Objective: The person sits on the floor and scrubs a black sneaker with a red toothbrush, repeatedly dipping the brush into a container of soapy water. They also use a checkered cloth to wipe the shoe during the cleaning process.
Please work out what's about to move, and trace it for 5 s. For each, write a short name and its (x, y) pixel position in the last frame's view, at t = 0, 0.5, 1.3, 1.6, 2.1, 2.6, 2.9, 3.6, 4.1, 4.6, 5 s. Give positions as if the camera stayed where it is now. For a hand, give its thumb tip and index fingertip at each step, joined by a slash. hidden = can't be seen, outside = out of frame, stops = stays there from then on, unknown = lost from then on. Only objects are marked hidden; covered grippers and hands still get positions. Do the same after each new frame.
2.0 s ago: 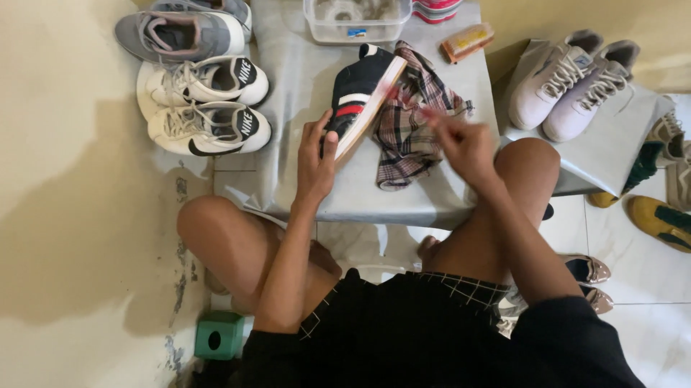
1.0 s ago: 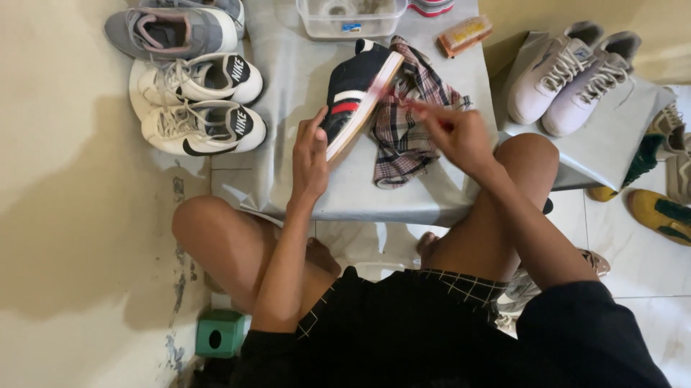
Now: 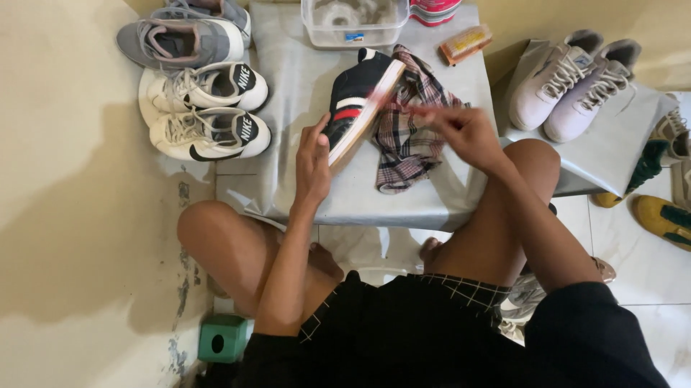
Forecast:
red toothbrush: (408, 108) (402, 121) (396, 125) (409, 110) (404, 107) (400, 118) (413, 105) (396, 120) (427, 49) (410, 40) (361, 99)
checkered cloth: (410, 129) (410, 129) (410, 129) (410, 129) (410, 129) (410, 129) (410, 129) (410, 129) (410, 129) (406, 131) (395, 118)
left hand: (322, 134)/(329, 112) (325, 135)/(330, 113) (322, 134)/(329, 112) (322, 134)/(328, 113) (322, 134)/(328, 113) (323, 133)/(328, 112) (325, 132)/(328, 111) (328, 131)/(322, 110) (364, 156)/(319, 111) stops
right hand: (427, 123)/(418, 111) (424, 126)/(418, 117) (420, 129)/(408, 119) (427, 127)/(413, 119) (425, 117)/(415, 108) (424, 120)/(413, 113) (434, 117)/(421, 108) (425, 126)/(412, 115) (436, 75)/(444, 91) (410, 65)/(420, 67) (382, 113)/(396, 120)

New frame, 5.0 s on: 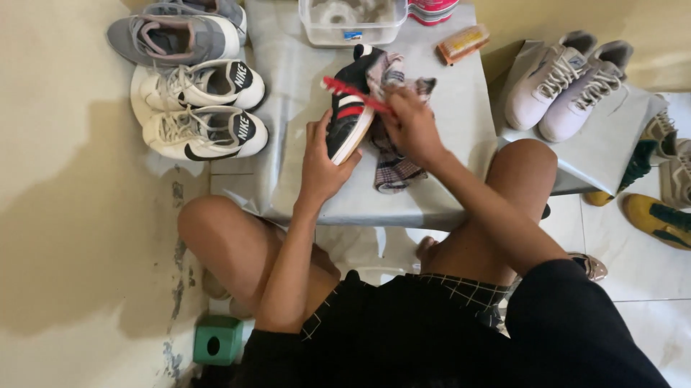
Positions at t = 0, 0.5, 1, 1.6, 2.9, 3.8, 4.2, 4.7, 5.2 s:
red toothbrush: (362, 97) (366, 135) (438, 57) (367, 154) (358, 20) (404, 21) (419, 32) (419, 92) (406, 119)
checkered cloth: (397, 116) (395, 127) (405, 117) (401, 131) (415, 128) stops
right hand: (383, 112)/(396, 118) (373, 151)/(382, 152) (416, 77)/(420, 75) (376, 161)/(389, 162) (359, 13)/(363, 12) (432, 26)/(427, 31) (437, 44)/(441, 51) (436, 100)/(428, 96) (420, 128)/(414, 114)

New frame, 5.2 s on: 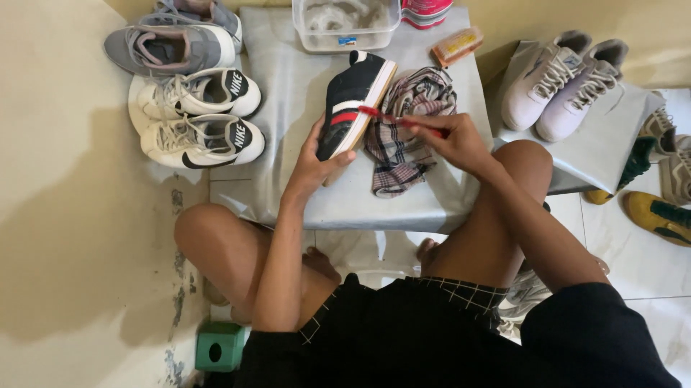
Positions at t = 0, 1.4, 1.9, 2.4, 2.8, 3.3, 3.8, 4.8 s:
red toothbrush: (399, 121) (382, 157) (384, 142) (385, 124) (379, 137) (385, 118) (395, 104) (414, 95)
left hand: (362, 157)/(333, 112) (326, 127)/(333, 112) (321, 130)/(332, 116) (330, 133)/(332, 117) (341, 136)/(336, 117) (361, 155)/(333, 110) stops
right hand: (414, 129)/(408, 116) (402, 162)/(391, 152) (398, 158)/(388, 145) (395, 143)/(387, 134) (395, 142)/(388, 130) (401, 127)/(391, 114) (404, 118)/(399, 105) (424, 113)/(413, 100)

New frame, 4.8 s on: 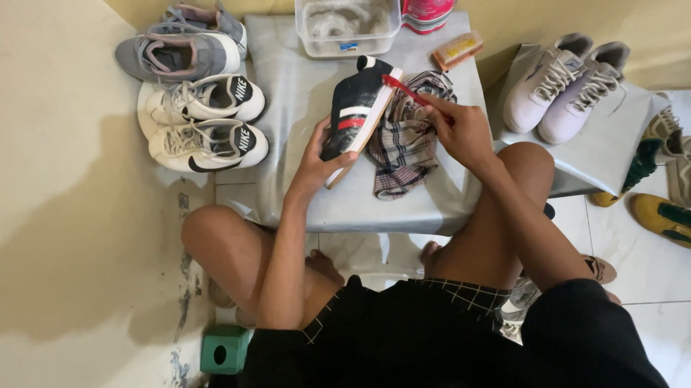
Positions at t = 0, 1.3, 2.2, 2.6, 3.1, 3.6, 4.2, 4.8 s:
red toothbrush: (413, 96) (387, 91) (383, 99) (382, 105) (391, 104) (401, 96) (403, 107) (402, 113)
right hand: (423, 114)/(413, 101) (397, 108)/(387, 93) (396, 109)/(389, 99) (399, 113)/(392, 100) (402, 111)/(398, 100) (412, 109)/(406, 97) (417, 115)/(413, 105) (417, 123)/(410, 113)

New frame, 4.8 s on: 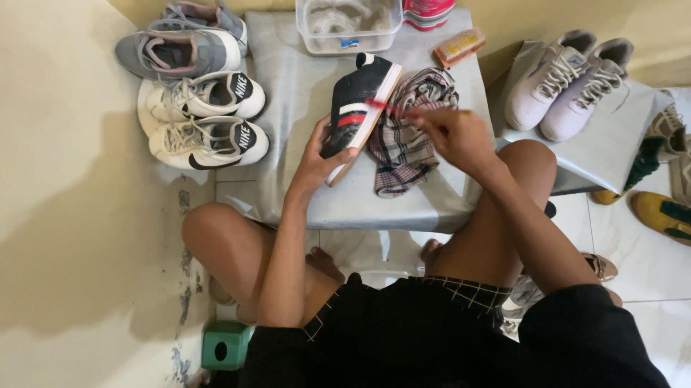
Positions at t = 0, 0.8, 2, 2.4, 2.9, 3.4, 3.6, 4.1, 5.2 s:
red toothbrush: (403, 113) (390, 115) (410, 111) (400, 124) (405, 118) (419, 86) (406, 114) (413, 105) (388, 125)
left hand: (362, 153)/(341, 114) (362, 158)/(341, 114) (362, 160)/(340, 115) (358, 158)/(338, 115) (361, 165)/(327, 112) (363, 182)/(324, 117) (365, 178)/(326, 114) (373, 169)/(335, 109) (368, 177)/(336, 120)
right hand: (418, 123)/(411, 113) (405, 128)/(396, 118) (422, 127)/(414, 114) (415, 138)/(406, 125) (422, 129)/(415, 119) (430, 96)/(426, 91) (419, 118)/(416, 110) (424, 116)/(419, 107) (409, 128)/(401, 119)

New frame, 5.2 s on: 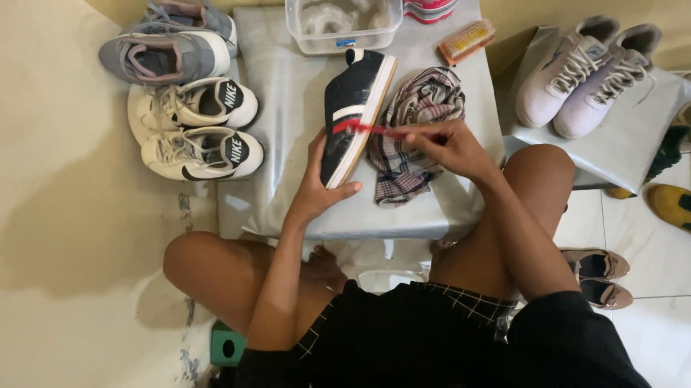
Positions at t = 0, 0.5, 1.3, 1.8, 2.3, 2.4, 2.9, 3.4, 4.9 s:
black sneaker with red and white stripes: (354, 114) (355, 112) (359, 111) (356, 115) (357, 114) (359, 112) (357, 115) (357, 117) (369, 107)
red toothbrush: (384, 131) (394, 120) (388, 34) (333, 2) outside (340, 4) (375, 20) (407, 9) (409, 90)
left hand: (365, 186)/(330, 125) (356, 181)/(333, 130) (351, 184)/(334, 129) (350, 185)/(333, 132) (351, 184)/(331, 130) (350, 184)/(332, 130) (350, 186)/(333, 131) (350, 185)/(332, 132) (366, 176)/(343, 125)
right hand: (407, 135)/(399, 125) (408, 129)/(401, 113) (404, 38)/(403, 32) (352, 1)/outside (352, 2)/outside (355, 0)/outside (390, 24)/(386, 18) (420, 37)/(411, 18) (426, 107)/(422, 95)

